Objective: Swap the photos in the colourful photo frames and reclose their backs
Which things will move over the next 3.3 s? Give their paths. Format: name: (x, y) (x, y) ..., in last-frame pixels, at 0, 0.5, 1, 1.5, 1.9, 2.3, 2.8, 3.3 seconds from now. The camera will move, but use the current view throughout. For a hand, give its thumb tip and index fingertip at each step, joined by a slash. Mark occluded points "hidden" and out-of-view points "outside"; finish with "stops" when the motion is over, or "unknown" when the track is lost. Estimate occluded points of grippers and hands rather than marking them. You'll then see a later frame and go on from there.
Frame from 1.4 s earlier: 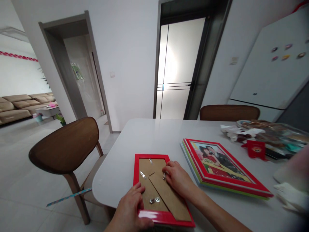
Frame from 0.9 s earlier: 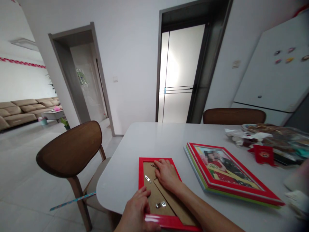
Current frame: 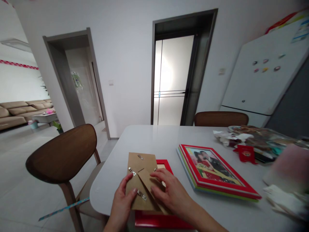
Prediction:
brown backing board with clips: (145, 182) (116, 190) stops
purple wedding photo with cream backing sheet: (162, 168) (162, 168) (161, 184) (134, 185) (139, 189) (139, 188) (138, 186) (161, 182)
left hand: (137, 187)/(133, 175) (107, 193)/(104, 184) (178, 221)/(169, 189) (124, 196)/(118, 181) (120, 206)/(120, 191) (134, 215)/(136, 195) (142, 213)/(147, 187) (147, 186)/(141, 173)
right hand: (156, 186)/(151, 176) (177, 189)/(172, 175) (175, 182)/(176, 165) (180, 187)/(176, 172) (180, 190)/(176, 178) (172, 189)/(167, 177) (149, 183)/(150, 165) (169, 173)/(164, 164)

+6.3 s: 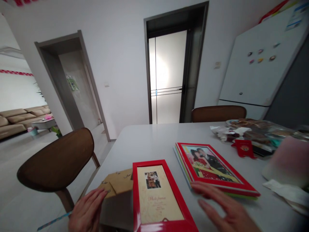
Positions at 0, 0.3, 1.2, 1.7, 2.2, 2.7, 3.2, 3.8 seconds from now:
red photo frame: (157, 193) (157, 193) (153, 186) (154, 189) (153, 190) (156, 189) stops
brown backing board with clips: (115, 185) (155, 193) (153, 186) (154, 189) stops
left hand: (101, 205)/(107, 193) (149, 216)/(154, 207) (152, 212)/(152, 198) outside/(152, 218) outside/(152, 218) outside/(151, 218) outside/(151, 220) outside/(151, 221)
right hand: (193, 205)/(185, 185) (173, 216)/(166, 191) (171, 209)/(165, 193) (163, 217)/(154, 210) (165, 221)/(155, 212) (168, 182)/(164, 183) (158, 182)/(152, 179) (144, 192)/(143, 191)

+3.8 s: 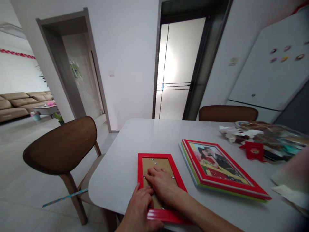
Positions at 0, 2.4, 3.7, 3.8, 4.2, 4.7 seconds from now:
red photo frame: (161, 184) (216, 158) (151, 138) stops
purple wedding photo with cream backing sheet: hidden (215, 156) (151, 137) stops
stack of colourful photo frames: (217, 166) (216, 182) (151, 142) stops
left hand: (160, 230)/(155, 212) (204, 180)/(196, 160) (172, 152)/(152, 125) (171, 153)/(152, 127) (143, 138)/(154, 160) (139, 143)/(150, 164)

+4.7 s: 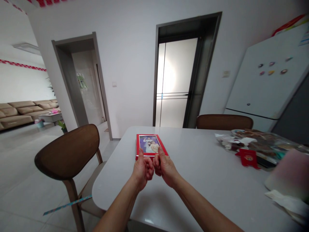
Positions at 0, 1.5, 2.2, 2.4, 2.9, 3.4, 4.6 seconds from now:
red photo frame: (150, 144) (162, 201) (162, 199) (161, 199) (161, 199) (161, 199) (164, 199)
brown backing board with clips: hidden (162, 198) (161, 198) (161, 198) (161, 199) (161, 198) (150, 187)
left hand: (140, 148)/(150, 166) outside/(177, 219) (143, 196)/(142, 181) (143, 196)/(142, 181) (142, 196)/(141, 181) (142, 197)/(141, 182) (136, 181)/(138, 182)
right hand: (157, 149)/(156, 163) (180, 195)/(175, 181) (169, 184)/(163, 179) (159, 176)/(154, 174) (155, 181)/(150, 173) (149, 188)/(147, 186) (159, 191)/(154, 179)

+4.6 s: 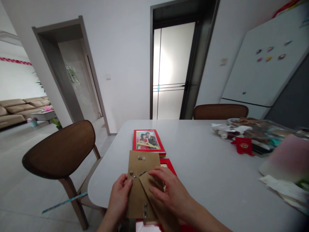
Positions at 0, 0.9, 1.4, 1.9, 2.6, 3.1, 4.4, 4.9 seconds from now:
red photo frame: (162, 195) (169, 191) (172, 190) stops
brown backing board with clips: (146, 184) (113, 189) (113, 189) (113, 189) (113, 189) (113, 189) (113, 189) (115, 187)
purple wedding photo with cream backing sheet: (164, 167) (168, 191) (146, 184) (140, 191) (140, 189) (160, 180) (170, 191) (169, 191)
left hand: (132, 178)/(135, 178) (151, 206)/(146, 181) (143, 198)/(141, 179) (122, 208)/(122, 196) (137, 217)/(148, 195) (145, 190)/(145, 179) (161, 230)/(155, 195) (101, 211)/(107, 191)
right hand: (156, 186)/(150, 174) (180, 177)/(180, 163) (184, 176)/(181, 163) (186, 179)/(184, 170) (186, 180)/(184, 171) (176, 175)/(167, 169) (173, 178)/(172, 173) (123, 215)/(121, 187)

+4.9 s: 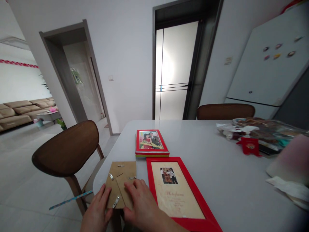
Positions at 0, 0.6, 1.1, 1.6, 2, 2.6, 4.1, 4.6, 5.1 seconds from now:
red photo frame: (174, 189) (174, 188) (174, 188) (172, 188) (171, 188) (170, 187) (168, 188) (182, 186) (183, 178)
brown backing board with clips: (120, 184) (174, 187) (174, 186) (172, 186) (171, 185) (171, 185) (168, 187) (186, 185) hidden
purple wedding photo with cream backing sheet: (173, 189) hidden hidden hidden hidden hidden hidden hidden (187, 181)
left hand: (106, 207)/(111, 188) (175, 224)/(171, 192) (174, 219)/(172, 196) outside/(168, 205) outside/(165, 205) outside/(165, 209) (168, 224)/(166, 210) unknown
right hand: (128, 211)/(125, 185) (200, 215)/(184, 195) (198, 214)/(183, 195) (186, 185)/(181, 180) (185, 191)/(179, 183) (178, 215)/(166, 203) (163, 159)/(163, 162) (200, 177)/(185, 181) (207, 184)/(198, 170)

